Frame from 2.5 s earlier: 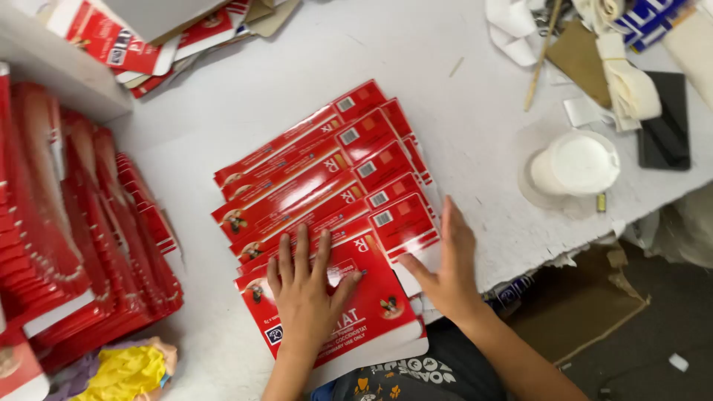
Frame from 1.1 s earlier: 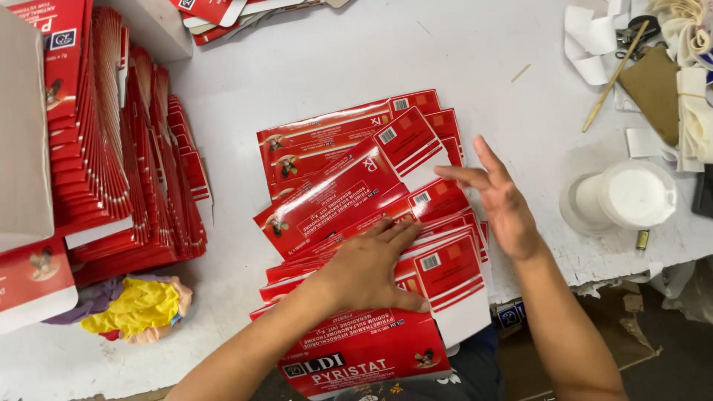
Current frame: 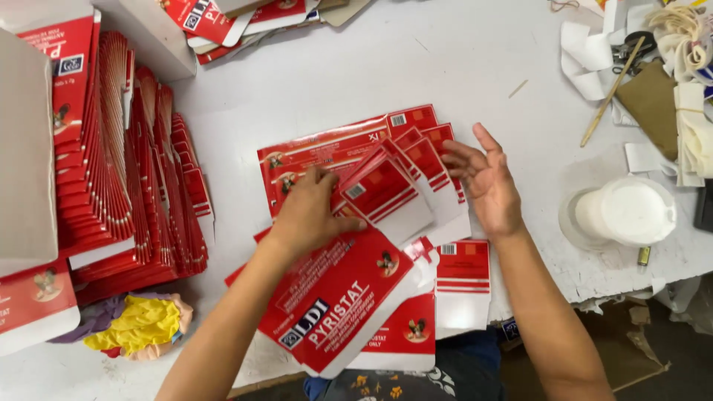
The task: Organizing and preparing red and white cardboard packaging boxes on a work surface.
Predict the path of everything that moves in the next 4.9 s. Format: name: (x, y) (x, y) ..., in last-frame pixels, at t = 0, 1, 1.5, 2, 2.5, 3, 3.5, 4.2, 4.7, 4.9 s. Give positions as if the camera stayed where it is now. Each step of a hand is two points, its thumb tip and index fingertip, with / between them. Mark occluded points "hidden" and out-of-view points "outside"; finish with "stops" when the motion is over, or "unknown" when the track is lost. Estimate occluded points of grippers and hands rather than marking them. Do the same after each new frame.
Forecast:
stack of flat red and white cartons: (359, 239) (352, 257) (346, 236) (336, 215) (353, 237) (358, 283) (355, 315) (341, 208) (374, 206) (370, 199)
left hand: (359, 226)/(335, 177) (361, 301)/(341, 224) (346, 226)/(338, 161) (324, 184)/(322, 127) (351, 213)/(345, 147) (338, 281)/(350, 196) (365, 329)/(363, 243) (345, 307)/(338, 246) (346, 271)/(330, 221) (356, 274)/(317, 222)
right hand: (503, 152)/(471, 124) (480, 145)/(447, 122) (515, 143)/(475, 119) (504, 147)/(479, 118) (491, 261)/(533, 196) (472, 227)/(501, 169) (492, 234)/(487, 189) (408, 258)/(449, 162) (478, 145)/(482, 102) (478, 133)/(462, 108)

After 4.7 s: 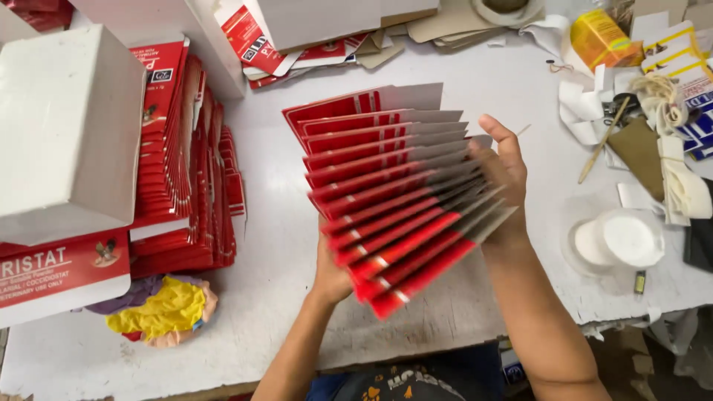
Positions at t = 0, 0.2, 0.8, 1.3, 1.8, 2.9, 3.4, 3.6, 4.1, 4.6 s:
stack of flat red and white cartons: (396, 189) (392, 185) (384, 183) (396, 202) (388, 194) (415, 234) (405, 196) (392, 200) (389, 195) (394, 213)
left hand: (368, 246)/(356, 206) (375, 251)/(344, 207) (344, 213)/(348, 138) (328, 255)/(321, 171) (352, 220)/(309, 187) (312, 288)/(262, 205) (334, 237)/(324, 178) (360, 241)/(315, 173) (247, 231)/(191, 183) (199, 292)/(181, 294)
right hand: (481, 138)/(483, 112) (481, 131)/(467, 118) (419, 270)/(447, 116) (464, 259)/(462, 136) (445, 219)/(452, 133) (513, 244)/(584, 151) (430, 239)/(459, 141) (435, 234)/(453, 135) (436, 237)/(433, 130) (439, 236)/(424, 144)

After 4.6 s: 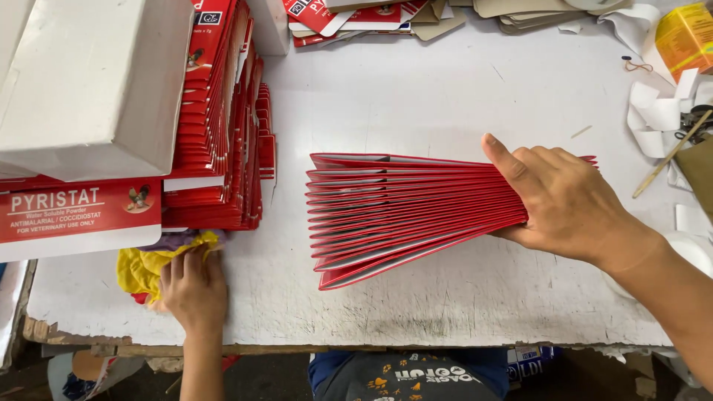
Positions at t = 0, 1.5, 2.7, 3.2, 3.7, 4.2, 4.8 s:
stack of flat red and white cartons: (435, 206) (470, 235) (464, 225) (462, 220) (463, 207) stops
yellow and purple rag: (165, 265) (396, 195) (385, 195) (393, 184) (389, 173) (395, 176) (363, 165)
left hand: (216, 252)/(198, 252) (390, 211)/(389, 214) (371, 201)/(384, 185) (392, 207)/(388, 175) (372, 197)/(371, 177) (389, 201)/(389, 161) (364, 180)/(363, 156)
right hand: (478, 238)/(486, 136) (519, 260)/(534, 157) (504, 250)/(529, 141) (507, 246)/(529, 137) (507, 236)/(537, 124) (507, 243)/(536, 128) (506, 233)/(539, 122)

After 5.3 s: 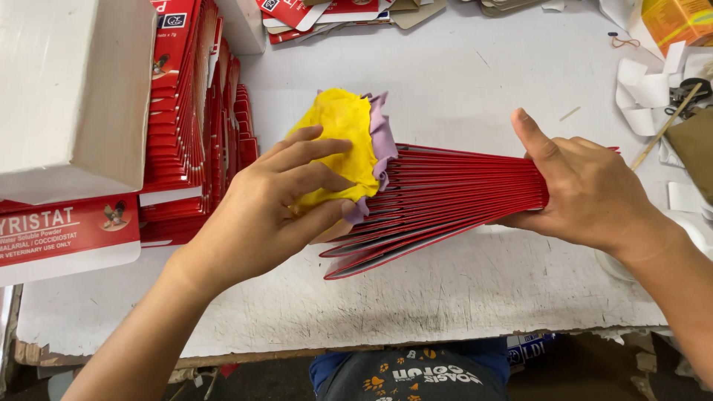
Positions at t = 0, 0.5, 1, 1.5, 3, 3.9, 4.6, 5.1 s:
stack of flat red and white cartons: (446, 195) (444, 198) (447, 201) (454, 190) (446, 192) (452, 188) (450, 192) (449, 211)
yellow and purple rag: (340, 154) (343, 160) (372, 182) (353, 173) (331, 179) (328, 196) (266, 237) (256, 266)
left hand: (345, 212)/(337, 190) (345, 232)/(352, 189) (384, 206)/(362, 164) (354, 229)/(364, 146) (337, 203)/(352, 141) (356, 220)/(366, 130) (302, 233)/(278, 154) (303, 285)/(261, 232)
right hand: (492, 230)/(517, 111) (495, 236)/(519, 113) (489, 240)/(517, 118) (490, 225)/(523, 105) (484, 230)/(513, 110) (488, 229)/(522, 115) (493, 238)/(532, 125) (499, 253)/(544, 152)

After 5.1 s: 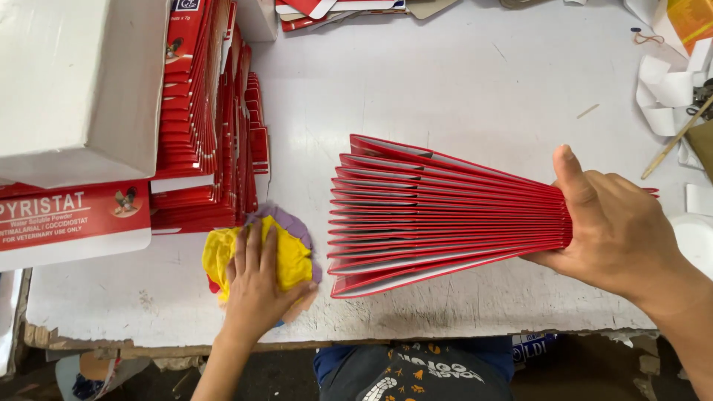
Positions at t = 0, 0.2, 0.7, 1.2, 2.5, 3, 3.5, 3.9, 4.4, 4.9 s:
stack of flat red and white cartons: (462, 212) (469, 215) (468, 226) (467, 224) (426, 230) (427, 247) (427, 242) (411, 173) (358, 103) (357, 99)
left hand: (310, 282)/(268, 228) (282, 248)/(273, 235) (373, 266)/(384, 164) (377, 248)/(399, 173) (394, 201)/(384, 156) (372, 224)/(313, 189) (371, 218)/(350, 195) (355, 150)/(322, 125) (305, 79)/(276, 51) (332, 76)/(285, 56)
right hand: (512, 255)/(567, 154) (514, 258)/(571, 155) (512, 266)/(563, 158) (505, 257)/(559, 144) (474, 198)/(475, 154) (474, 229)/(544, 168) (510, 214)/(561, 172) (484, 143)/(544, 102) (422, 72)/(473, 27) (421, 67)/(474, 24)

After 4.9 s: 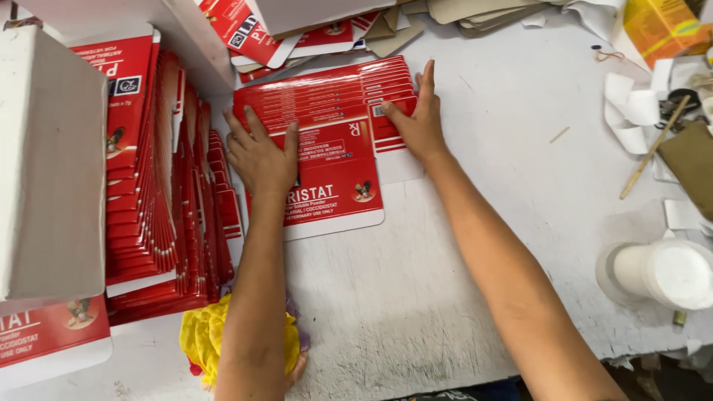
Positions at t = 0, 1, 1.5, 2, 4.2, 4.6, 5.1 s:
stack of flat red and white cartons: (323, 145) (308, 141) (310, 144) (311, 144) (312, 187) stops
plain white block: hidden outside outside (621, 79) (418, 159) (418, 159) (383, 120)
white block with red tape: hidden outside outside hidden outside (328, 205) (272, 128)
left hand: (294, 125)/(245, 109) (286, 122)/(239, 104) (286, 126)/(235, 108) (283, 124)/(231, 109) (364, 191)/(321, 134) (352, 266)/(274, 161) (327, 127)/(250, 94)

